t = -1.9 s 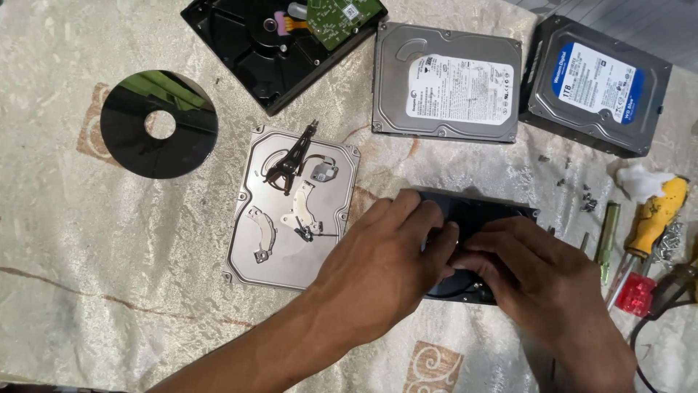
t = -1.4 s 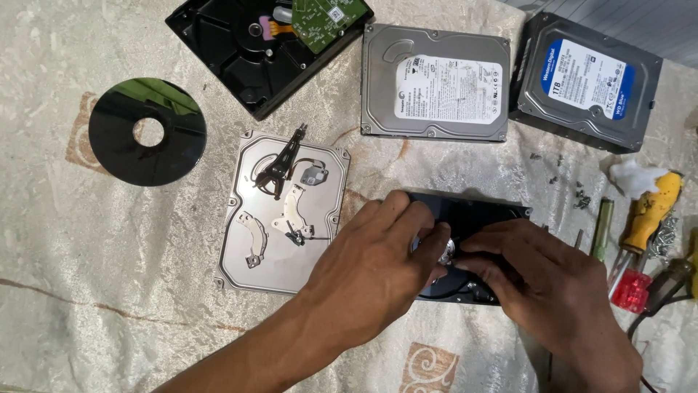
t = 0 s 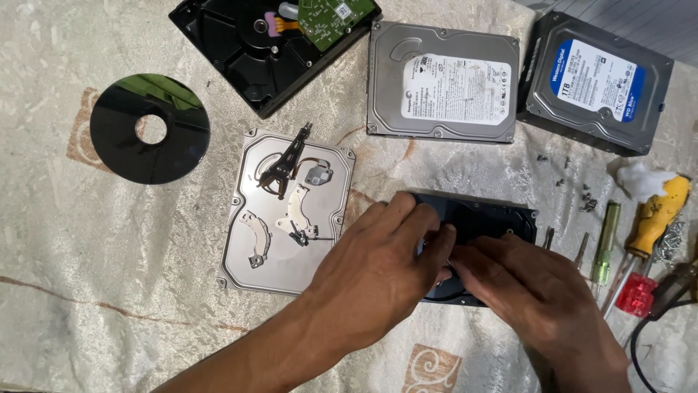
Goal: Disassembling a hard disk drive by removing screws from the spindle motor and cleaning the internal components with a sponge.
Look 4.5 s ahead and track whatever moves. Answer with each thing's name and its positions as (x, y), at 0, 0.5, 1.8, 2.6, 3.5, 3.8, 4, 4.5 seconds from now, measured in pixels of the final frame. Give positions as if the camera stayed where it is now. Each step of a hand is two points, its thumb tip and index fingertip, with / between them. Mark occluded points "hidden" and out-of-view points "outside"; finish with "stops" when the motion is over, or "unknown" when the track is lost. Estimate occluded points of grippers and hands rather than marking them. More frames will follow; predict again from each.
green precision screwdriver: (605, 242) (605, 242) (597, 233) (553, 294) (526, 293) (520, 297) (518, 294) (513, 298)
left hand: (449, 267)/(443, 223) (446, 254)/(444, 226) (453, 275)/(464, 232) (445, 270)/(463, 237) (444, 266)/(455, 231) stops
right hand: (454, 272)/(463, 263) (451, 268)/(454, 260) (589, 249)/(601, 254) (517, 275)/(538, 272) (490, 287)/(502, 272) (490, 299)/(487, 285) (488, 288)/(483, 280) (480, 300)/(484, 274)

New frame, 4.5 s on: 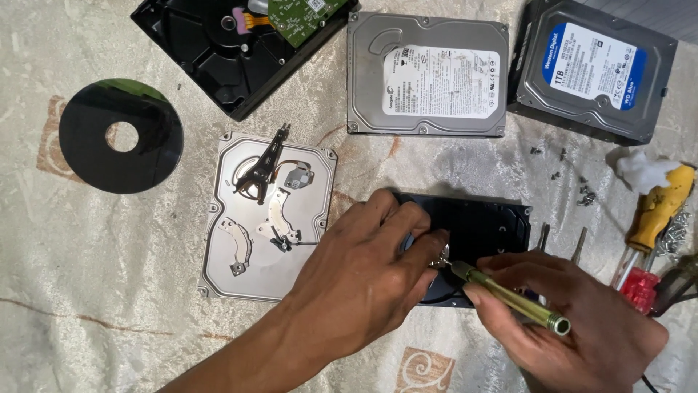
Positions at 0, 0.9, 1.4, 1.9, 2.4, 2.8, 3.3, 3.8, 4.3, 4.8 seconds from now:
green precision screwdriver: (508, 297) (505, 286) (509, 300) (513, 297) (513, 294) (514, 277) (509, 276) (505, 291) (505, 279) (506, 291)
left hand: (431, 268)/(440, 230) (430, 270)/(434, 241) (432, 279)/(443, 238) (433, 285)/(450, 233) (455, 282)/(471, 249) (462, 277)/(466, 261) (430, 287)/(456, 234) (429, 281)/(443, 245) (427, 280)/(431, 255) (428, 279)/(437, 250)
right hand: (474, 300)/(478, 272) (509, 285)/(481, 254) (454, 272)/(505, 275) (467, 255)/(497, 275) (474, 252)/(505, 280) (484, 251)/(510, 289) (495, 274)/(512, 242) (472, 285)/(513, 266) (466, 265)/(480, 263) (479, 290)/(535, 280)

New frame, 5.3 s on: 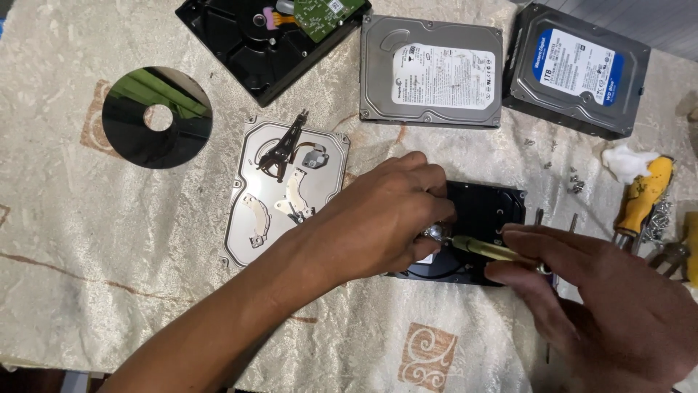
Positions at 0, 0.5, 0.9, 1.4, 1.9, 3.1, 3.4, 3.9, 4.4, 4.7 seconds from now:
green precision screwdriver: (496, 252) (496, 242) (494, 242) (522, 241) (497, 251) (500, 250) (502, 251) (504, 250) (520, 248) (519, 241)
left hand: (433, 254)/(438, 229) (435, 256)/(455, 218) (444, 253)/(451, 237) (437, 254)/(453, 226) (436, 252)/(457, 226) (444, 252)/(450, 238) (447, 252)/(452, 233) stops
right hand: (502, 276)/(495, 246) (495, 244)/(487, 204) (507, 245)/(503, 225) (533, 261)/(523, 199) (493, 266)/(518, 241) (482, 255)/(511, 238) (493, 257)/(508, 237) (496, 260)/(513, 240) (506, 219)/(546, 256) (518, 210)/(547, 249)

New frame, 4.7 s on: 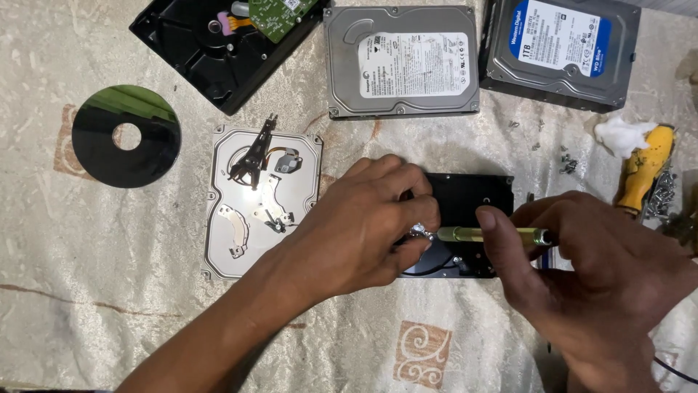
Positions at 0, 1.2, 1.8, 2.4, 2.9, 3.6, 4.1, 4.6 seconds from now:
green precision screwdriver: (493, 235) (678, 205) (665, 194) (626, 224) (609, 227) stops
left hand: (420, 245)/(427, 228) (410, 197)/(413, 209) (448, 189)/(434, 162) (437, 184)/(435, 162) (434, 189)/(436, 172) (436, 201)/(439, 189) (429, 208)/(437, 188) (420, 257)/(444, 191)
right hand: (489, 202)/(523, 240) (679, 241)/(684, 212) (640, 218)/(645, 221) (602, 249)/(609, 244) (586, 247)/(590, 239) (583, 243)/(597, 242) (601, 246)/(601, 243) (475, 272)/(488, 251)

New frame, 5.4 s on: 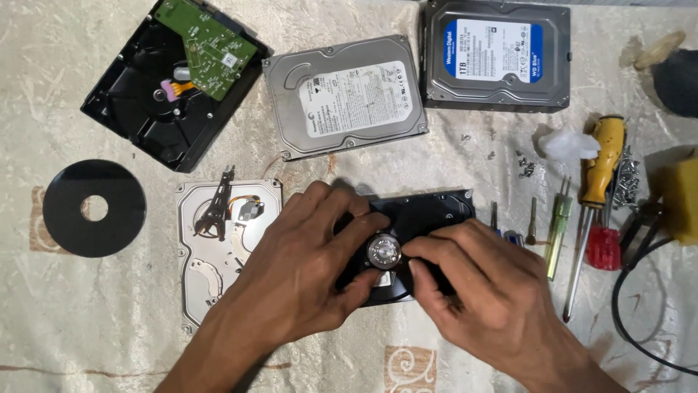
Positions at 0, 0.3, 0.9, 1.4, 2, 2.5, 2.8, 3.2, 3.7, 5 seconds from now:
screwdriver with clear and dark blue handle: (514, 238) (514, 238) (514, 238) (514, 238) (523, 261) (506, 242) (460, 281) (452, 284) (440, 285) (418, 278)
left hand: (378, 275)/(385, 216) (375, 273)/(383, 219) (388, 247)/(394, 225) (401, 246)/(385, 245) (400, 263)/(406, 237) (387, 276)/(389, 235) (387, 269)/(385, 231) (387, 271)/(387, 232) (387, 271)/(387, 233) (383, 271)/(378, 239)
right hand: (413, 252)/(409, 248) (404, 258)/(407, 250) (646, 235)/(634, 233) (551, 296)/(556, 283) (516, 277)/(536, 265) (504, 249)/(509, 218) (470, 270)/(490, 269) (451, 279)/(470, 269) (441, 280)/(463, 274) (419, 288)/(488, 239)

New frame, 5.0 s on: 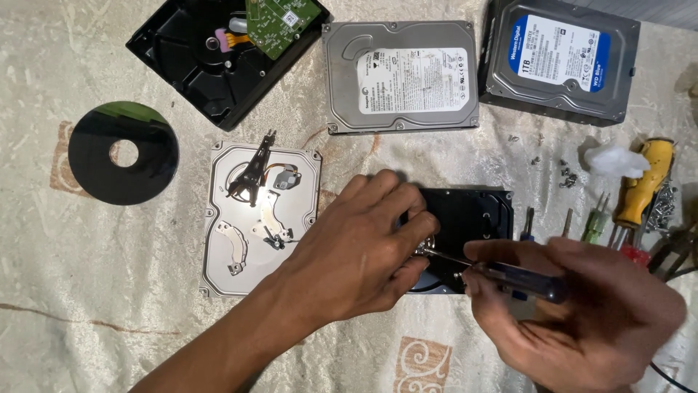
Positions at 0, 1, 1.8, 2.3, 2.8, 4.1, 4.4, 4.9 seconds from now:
screwdriver with clear and dark blue handle: (493, 272) (495, 300) (487, 278) (471, 270) (492, 272) (483, 263) (480, 276) (469, 277)
left hand: (421, 263)/(424, 229) (442, 299)/(470, 254) (472, 297)/(471, 261) (464, 280)/(471, 262) (476, 281)/(466, 262) (468, 283)/(465, 253) (411, 265)/(441, 233) (400, 256)/(435, 231)
right hand: (463, 284)/(551, 243) (499, 307)/(485, 289) (460, 308)/(495, 262) (494, 303)/(495, 236) (461, 292)/(548, 274) (520, 279)/(499, 259) (505, 304)/(495, 262) (495, 319)/(468, 274)

